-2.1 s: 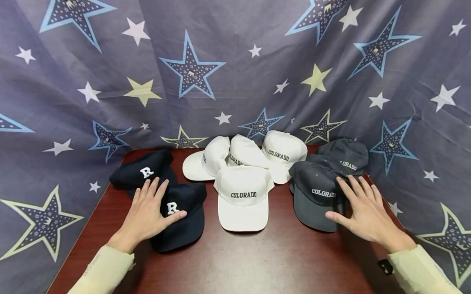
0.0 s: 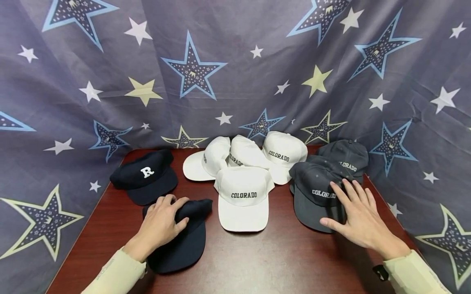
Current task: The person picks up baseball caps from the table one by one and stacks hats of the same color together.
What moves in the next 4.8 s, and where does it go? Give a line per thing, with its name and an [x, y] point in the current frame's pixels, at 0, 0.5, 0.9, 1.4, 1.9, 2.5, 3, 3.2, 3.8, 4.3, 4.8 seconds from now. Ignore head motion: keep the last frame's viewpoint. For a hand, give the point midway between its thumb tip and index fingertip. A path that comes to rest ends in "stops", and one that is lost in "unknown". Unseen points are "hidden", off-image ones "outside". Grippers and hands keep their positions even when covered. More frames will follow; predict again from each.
navy cap with letter R: [180, 234] [182, 247] stops
left hand: [184, 208] [189, 220] [190, 222] [190, 221] [190, 218] [173, 193] [162, 178] [158, 174] [153, 169] [145, 164] [143, 164]

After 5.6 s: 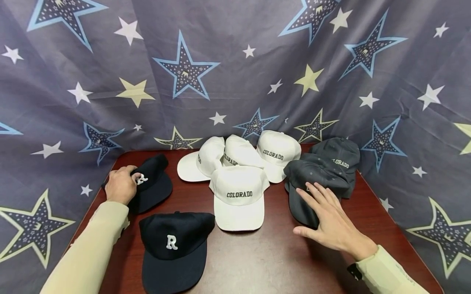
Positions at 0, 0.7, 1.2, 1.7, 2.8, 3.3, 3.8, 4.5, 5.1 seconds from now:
navy cap with letter R: [141, 181] [142, 180] [148, 179] [164, 190] [174, 234] [175, 242] [174, 243] [172, 239] [173, 240]
left hand: [134, 170] [132, 166] [137, 161] [154, 169] [168, 210] [167, 225] [169, 223] stops

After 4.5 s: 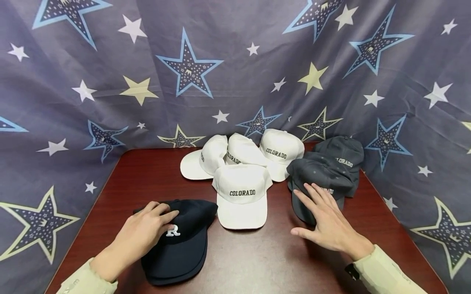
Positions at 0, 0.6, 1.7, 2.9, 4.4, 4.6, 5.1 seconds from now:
white Colorado cap: [242, 195] [242, 195] [242, 195] [242, 195] [246, 209] [248, 215] [253, 233]
left hand: [172, 218] [174, 220] [189, 212] [197, 215] stops
right hand: [285, 209] [279, 207] [260, 194] [240, 181] [243, 190] [246, 195] [250, 209]

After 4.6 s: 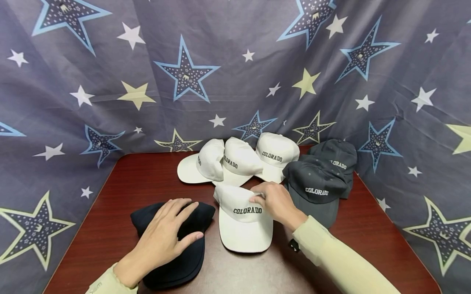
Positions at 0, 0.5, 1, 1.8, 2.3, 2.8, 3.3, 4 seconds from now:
white Colorado cap: [245, 216] [250, 234] [248, 239] stops
right hand: [243, 197] [247, 211] [244, 212] [245, 212] [246, 209] [256, 201] [287, 182] [307, 178]

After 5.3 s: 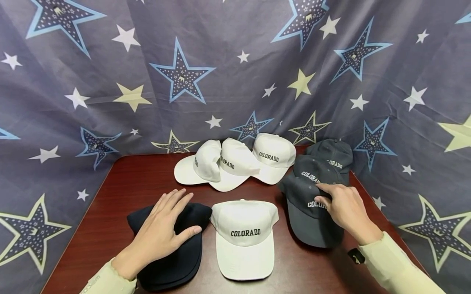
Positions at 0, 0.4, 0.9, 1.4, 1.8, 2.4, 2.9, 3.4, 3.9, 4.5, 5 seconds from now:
gray Colorado cap: [314, 209] [318, 222] [319, 236] [318, 237] [316, 231] [317, 232] [315, 236] stops
right hand: [308, 190] [310, 202] [310, 215] [307, 214] [307, 209] [307, 209] [300, 207] [293, 205] [285, 198] [271, 179] [260, 167]

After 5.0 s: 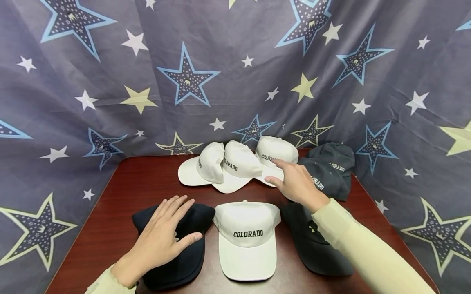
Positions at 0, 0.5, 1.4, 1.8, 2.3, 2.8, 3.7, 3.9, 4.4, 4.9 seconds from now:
white Colorado cap: [238, 166] [238, 166] [238, 166] [238, 166] [237, 166] [236, 167] [235, 167] [238, 164] [247, 159] [253, 164]
right hand: [263, 169] [253, 163] [245, 160] [244, 159] [241, 159] [241, 164] [238, 159] [240, 155] [252, 146] [263, 147]

